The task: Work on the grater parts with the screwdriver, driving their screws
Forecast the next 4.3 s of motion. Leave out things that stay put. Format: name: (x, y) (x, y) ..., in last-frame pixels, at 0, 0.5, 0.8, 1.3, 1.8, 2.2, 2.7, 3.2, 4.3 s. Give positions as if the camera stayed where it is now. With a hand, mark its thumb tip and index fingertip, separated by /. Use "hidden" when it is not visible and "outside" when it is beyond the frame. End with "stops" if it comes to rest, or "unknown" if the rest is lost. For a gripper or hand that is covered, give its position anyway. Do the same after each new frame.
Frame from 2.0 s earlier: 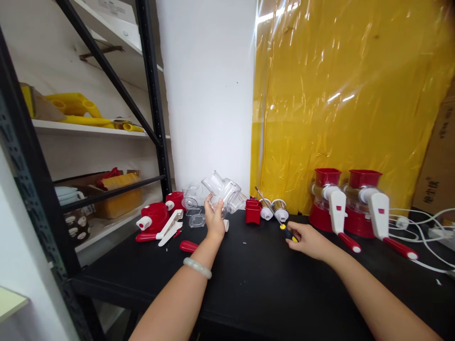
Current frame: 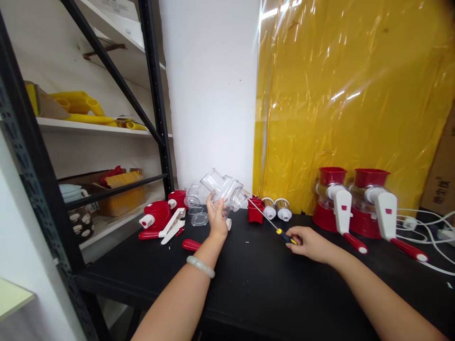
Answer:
right hand: (287, 248)/(289, 247) (281, 248)/(288, 243) (283, 247)/(285, 242) (282, 244)/(284, 243) (281, 244)/(283, 241) (281, 243)/(280, 238) (281, 245)/(281, 237) (281, 238)/(274, 232) (284, 245)/(281, 242)

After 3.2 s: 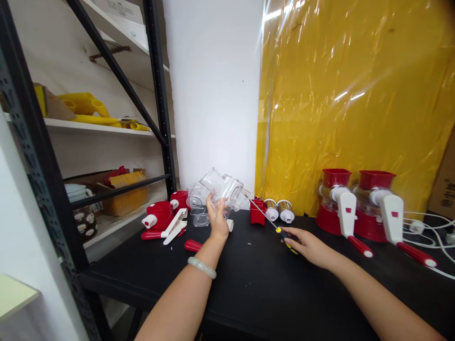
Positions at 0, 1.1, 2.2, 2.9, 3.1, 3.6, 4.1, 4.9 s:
right hand: (283, 240)/(277, 233) (286, 246)/(284, 243) (285, 244)/(279, 235) (284, 246)/(282, 240) (283, 246)/(283, 238) (285, 243)/(281, 239) (280, 244)/(283, 236) (285, 241)/(287, 236)

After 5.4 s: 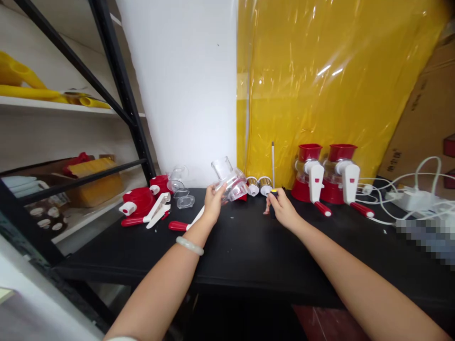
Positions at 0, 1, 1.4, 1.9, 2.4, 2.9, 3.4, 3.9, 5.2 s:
clear plastic grater housing: (228, 180) (247, 179) (240, 185) (210, 182) (196, 188) (196, 183) (194, 181) (208, 165) (203, 180)
black and yellow screwdriver: (274, 189) (274, 190) (271, 189) (266, 198) (261, 203) (259, 202) (256, 204) (253, 201) (259, 208)
left hand: (225, 184)/(220, 185) (248, 198)/(248, 187) (250, 197)/(250, 190) (220, 181)/(222, 181) (204, 180)/(210, 179) (210, 181)/(214, 180) (210, 184)/(203, 177) (226, 174)/(213, 160) (222, 186)/(212, 176)
right hand: (268, 193)/(271, 197) (261, 196)/(263, 194) (262, 195)/(259, 193) (262, 202)/(265, 205) (261, 208)/(260, 205) (259, 207)/(259, 205) (257, 208)/(255, 208) (254, 207)/(256, 208) (268, 220)/(266, 218)

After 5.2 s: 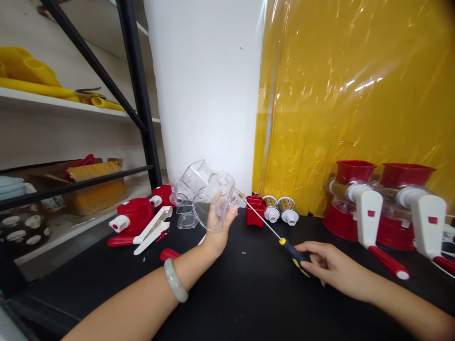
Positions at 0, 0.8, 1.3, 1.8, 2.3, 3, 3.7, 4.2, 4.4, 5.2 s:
clear plastic grater housing: (211, 196) (216, 190) (260, 144) (263, 145) (268, 144) (268, 144) (265, 143) stops
black and yellow screwdriver: (283, 242) (286, 249) (272, 226) (272, 228) (272, 231) (272, 232) stops
left hand: (235, 207)/(223, 192) (241, 208)/(229, 177) (280, 171)/(276, 144) (280, 176)/(273, 147) (273, 178)/(268, 153) (275, 169)/(267, 157) (270, 167)/(262, 158) stops
right hand: (298, 265)/(294, 259) (287, 270)/(289, 262) (260, 246)/(259, 232) (264, 251)/(270, 246) (265, 253)/(268, 247) (266, 255)/(264, 246) (269, 248)/(271, 221) (272, 243)/(273, 216) stops

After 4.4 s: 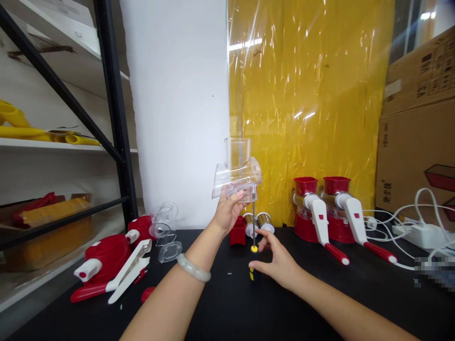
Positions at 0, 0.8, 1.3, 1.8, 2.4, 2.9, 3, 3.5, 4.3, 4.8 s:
right hand: (253, 260)/(254, 232) (254, 259)/(252, 233) (253, 260)/(252, 234) (253, 259)/(252, 233) (250, 266)/(250, 240) (252, 267)/(249, 264) (253, 266)/(249, 264) (252, 265)/(256, 269) (251, 265)/(252, 262) (254, 282)/(259, 272)

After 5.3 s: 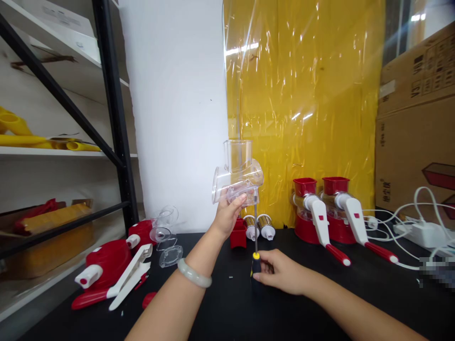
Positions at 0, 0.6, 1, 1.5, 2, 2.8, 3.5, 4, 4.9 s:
right hand: (254, 280)/(260, 276) (256, 278)/(256, 275) (252, 274)/(259, 263) (253, 267)/(254, 255) (253, 265)/(257, 257) (254, 263)/(259, 259) (255, 266)/(255, 255) (254, 272)/(254, 265) (255, 283)/(254, 261)

